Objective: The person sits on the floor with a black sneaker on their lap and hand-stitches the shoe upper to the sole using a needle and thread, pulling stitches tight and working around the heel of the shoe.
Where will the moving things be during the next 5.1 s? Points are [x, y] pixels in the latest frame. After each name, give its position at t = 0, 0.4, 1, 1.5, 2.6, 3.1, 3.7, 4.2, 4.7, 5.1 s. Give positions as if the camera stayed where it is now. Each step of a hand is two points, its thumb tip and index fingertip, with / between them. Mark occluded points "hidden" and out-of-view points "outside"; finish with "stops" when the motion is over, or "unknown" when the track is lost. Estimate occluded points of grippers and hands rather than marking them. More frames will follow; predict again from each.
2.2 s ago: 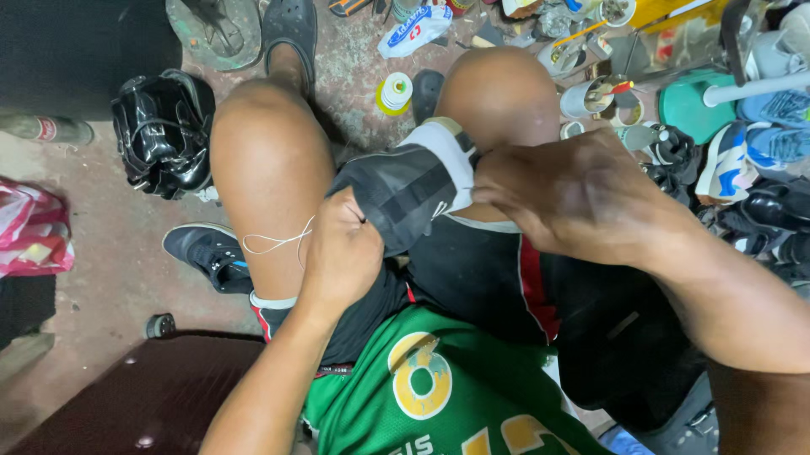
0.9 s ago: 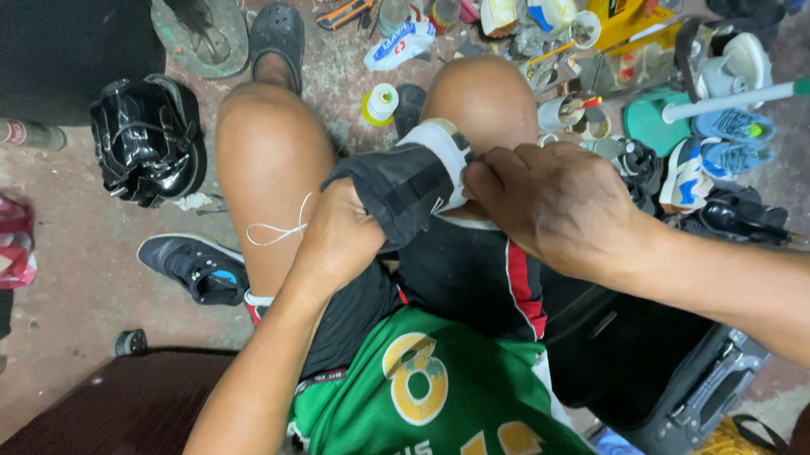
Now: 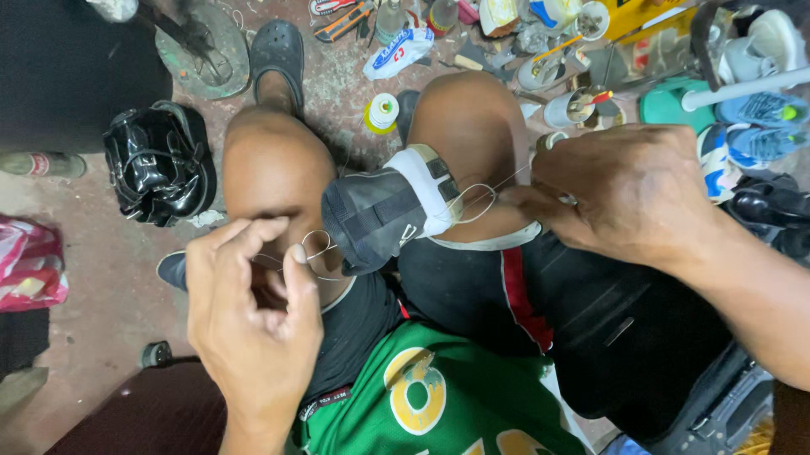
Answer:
black sneaker with white sole: [387, 210] [376, 193] [375, 189] [362, 193] [382, 197] [388, 197] [388, 198] [369, 195] [377, 199] [377, 199]
stitching awl needle: [542, 192] [520, 201] [537, 225] [558, 142] [461, 201] [467, 198] [508, 194] [411, 211] [477, 173] [475, 149]
white thread: [473, 202] [465, 210] [436, 230] [472, 182] [492, 163] [272, 247] [466, 202] [241, 229] [320, 239] [319, 236]
left hand: [293, 257]/[275, 227] [450, 234]/[444, 210] [415, 254]/[442, 166] [473, 267]/[412, 130] [355, 229]/[364, 208] [151, 265]/[153, 300] [337, 239]/[313, 258] [346, 232]/[315, 251] [308, 229]/[274, 271] [297, 237]/[307, 236]
right hand: [511, 198]/[553, 186] [486, 212]/[525, 198] [502, 243]/[513, 229] [550, 151]/[553, 132] [425, 238]/[427, 156] [422, 224]/[425, 153] [477, 207]/[485, 195] [394, 215]/[414, 218] [451, 162]/[466, 187] [453, 162]/[458, 184]

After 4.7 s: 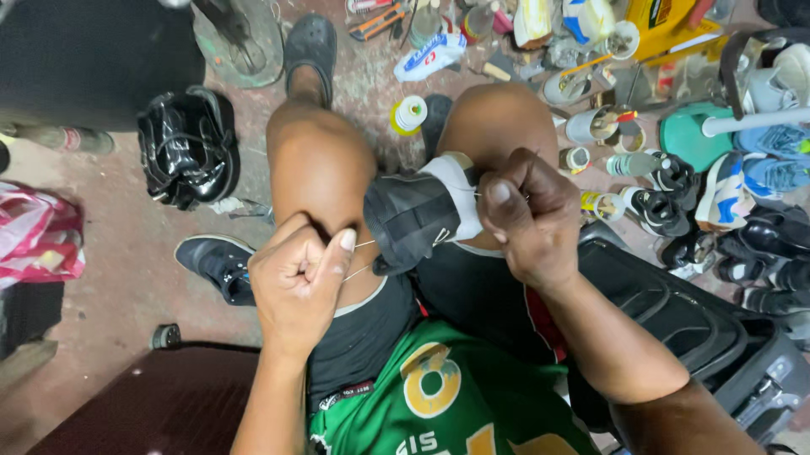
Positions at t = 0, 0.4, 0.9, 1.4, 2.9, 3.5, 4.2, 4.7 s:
black sneaker with white sole: [418, 212] [418, 212] [406, 209] [419, 209] [418, 183] [416, 185] [416, 185] [422, 193]
stitching awl needle: [521, 197] [525, 175] [448, 221] [534, 155] [519, 239] [496, 225] hidden hidden
white thread: [362, 248] [365, 246] [301, 230] [309, 232] [306, 243] [537, 208] [435, 232] [359, 249]
left hand: [349, 237]/[313, 275] [341, 244]/[348, 244] [388, 248]/[363, 263] [392, 260]/[388, 233] [425, 205]/[424, 196] [433, 216]/[423, 217] [443, 213]/[438, 199] [281, 258]/[297, 269]
right hand: [498, 185]/[507, 209] [503, 185]/[503, 206] [425, 225]/[456, 234] [520, 163]/[515, 183] [507, 233]/[489, 210] [511, 250]/[493, 211] [495, 229]/[480, 210] [511, 217]/[513, 203]

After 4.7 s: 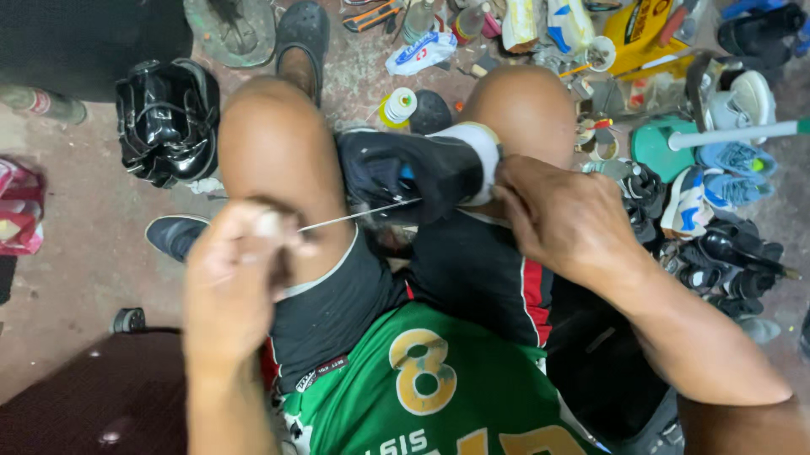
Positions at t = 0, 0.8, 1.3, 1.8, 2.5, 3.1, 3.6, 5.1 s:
black sneaker with white sole: [418, 172] [442, 159] [436, 169] [430, 175] [422, 176] [428, 174] [415, 180] [412, 166]
stitching awl needle: hidden [556, 198] [557, 195] hidden hidden hidden [547, 178] hidden
white thread: [357, 215] [413, 213] [455, 211] hidden hidden hidden [496, 188] [472, 229]
left hand: [277, 220]/[291, 234] [454, 208]/[449, 175] [393, 213]/[401, 231] [434, 183]/[443, 190] [423, 203]/[424, 195] [412, 200]/[445, 181] [381, 199]/[404, 176] [493, 253]/[460, 135]
right hand: [503, 196]/[505, 183] [540, 192]/[548, 185] [539, 195]/[542, 189] [501, 199]/[497, 180] [507, 214]/[499, 197] [494, 200]/[515, 179] [534, 186]/[582, 176] [482, 207]/[484, 197]

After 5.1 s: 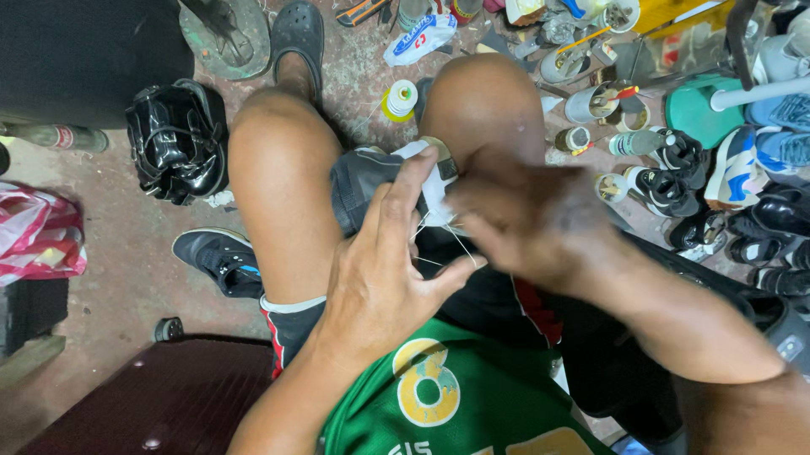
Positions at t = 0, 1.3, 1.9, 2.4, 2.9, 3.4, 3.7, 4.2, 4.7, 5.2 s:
black sneaker with white sole: [377, 185] [389, 192] [426, 173] [420, 190] [414, 181] [418, 192] [421, 197] [418, 205] [397, 184] [400, 194]
stitching awl needle: hidden [470, 205] [537, 208] [549, 208] [528, 213] [577, 235] [534, 208] [480, 209] [422, 211] [514, 189]
white thread: [453, 243] [502, 151] [454, 203] [338, 225] [437, 214] [550, 123] [555, 122] [506, 97] [455, 71] [441, 87]
left hand: [477, 268]/[421, 148] [349, 208]/[347, 200] [450, 222]/[438, 213] [217, 238]/[202, 253] [428, 223]/[406, 222] [418, 224]/[404, 224] [418, 232]/[410, 230] [411, 243]/[429, 224] [417, 230]/[411, 217] [412, 229]/[417, 211]
right hand: [466, 217]/[464, 207] [429, 241]/[430, 154] [482, 221]/[525, 152] [491, 228]/[529, 164] [468, 230]/[506, 167] [527, 270]/[556, 149] [486, 244]/[515, 160] [551, 225]/[553, 245] [420, 198]/[442, 210] [485, 170]/[493, 197]

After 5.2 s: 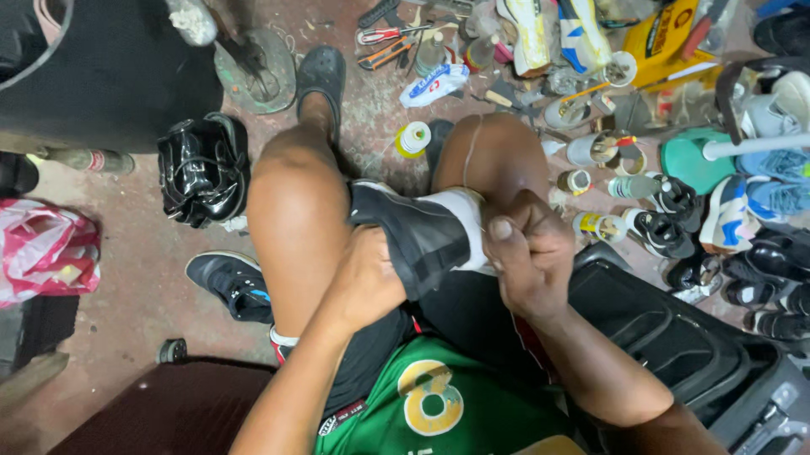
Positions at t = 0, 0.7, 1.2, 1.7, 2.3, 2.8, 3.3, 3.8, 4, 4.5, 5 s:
black sneaker with white sole: [420, 235] [412, 227] [419, 212] [416, 211] [415, 211] [416, 211] [405, 205] [417, 216] [425, 210] [431, 215] [422, 220]
stitching awl needle: [527, 239] [630, 218] [585, 257] [520, 280] [492, 259] [491, 254] [472, 240] [505, 245] [518, 247] [550, 252] [540, 248]
white thread: [471, 154] [557, 227] [526, 244] [542, 251] [542, 251] [542, 251] [475, 269] [396, 290] [344, 305] [379, 293] [409, 282]
left hand: [430, 268]/[434, 251] [408, 238]/[422, 228] [424, 229]/[419, 223] [425, 236]/[420, 228] [430, 243]/[420, 243] [452, 255]/[446, 242] [440, 241]/[428, 239] [372, 265]/[369, 265] [255, 306]/[257, 305] [456, 265]/[449, 258] [391, 261]/[403, 270]
right hand: [502, 221]/[508, 244] [667, 189]/[649, 203] [593, 252]/[576, 232] [508, 269]/[487, 240] [515, 279]/[490, 247] [517, 277]/[503, 259] [497, 271]/[487, 250] [503, 259]/[494, 234] [538, 249]/[544, 241] [533, 251]/[540, 246] [521, 248]/[526, 243]

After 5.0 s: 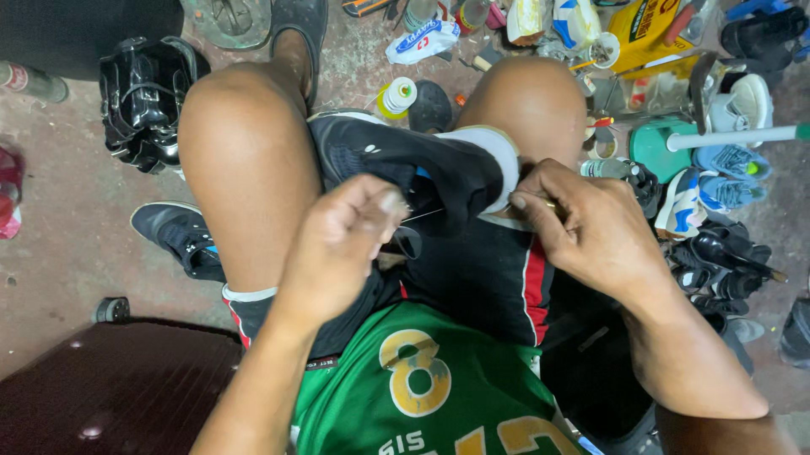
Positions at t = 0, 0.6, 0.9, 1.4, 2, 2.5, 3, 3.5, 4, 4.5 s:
black sneaker with white sole: [420, 169] [419, 180] [419, 182] [424, 176] [424, 177] [428, 172] [433, 153] [438, 153] [423, 166] [434, 164]
stitching awl needle: [544, 202] hidden hidden hidden [544, 184] [541, 197] [530, 205] [519, 213] [569, 233] [500, 259]
white thread: [424, 215] hidden hidden hidden [516, 183] [493, 196] [521, 201] [526, 204] [511, 233] [487, 233]
left hand: [392, 203]/[403, 215] [424, 195]/[436, 192] [431, 195]/[437, 185] [414, 205]/[431, 190] [413, 205]/[426, 190] [389, 232]/[381, 201] [468, 212]/[470, 202] [444, 212]/[455, 166] [485, 246]/[494, 153] [444, 201]/[438, 137]
right hand: [525, 201]/[530, 197] [493, 211]/[491, 194] [485, 212]/[489, 199] [508, 204]/[509, 189] [508, 196]/[575, 180] [513, 206]/[567, 208] [499, 195]/[548, 197] [486, 238]/[505, 189] [530, 249]/[535, 244] [488, 250]/[497, 240]

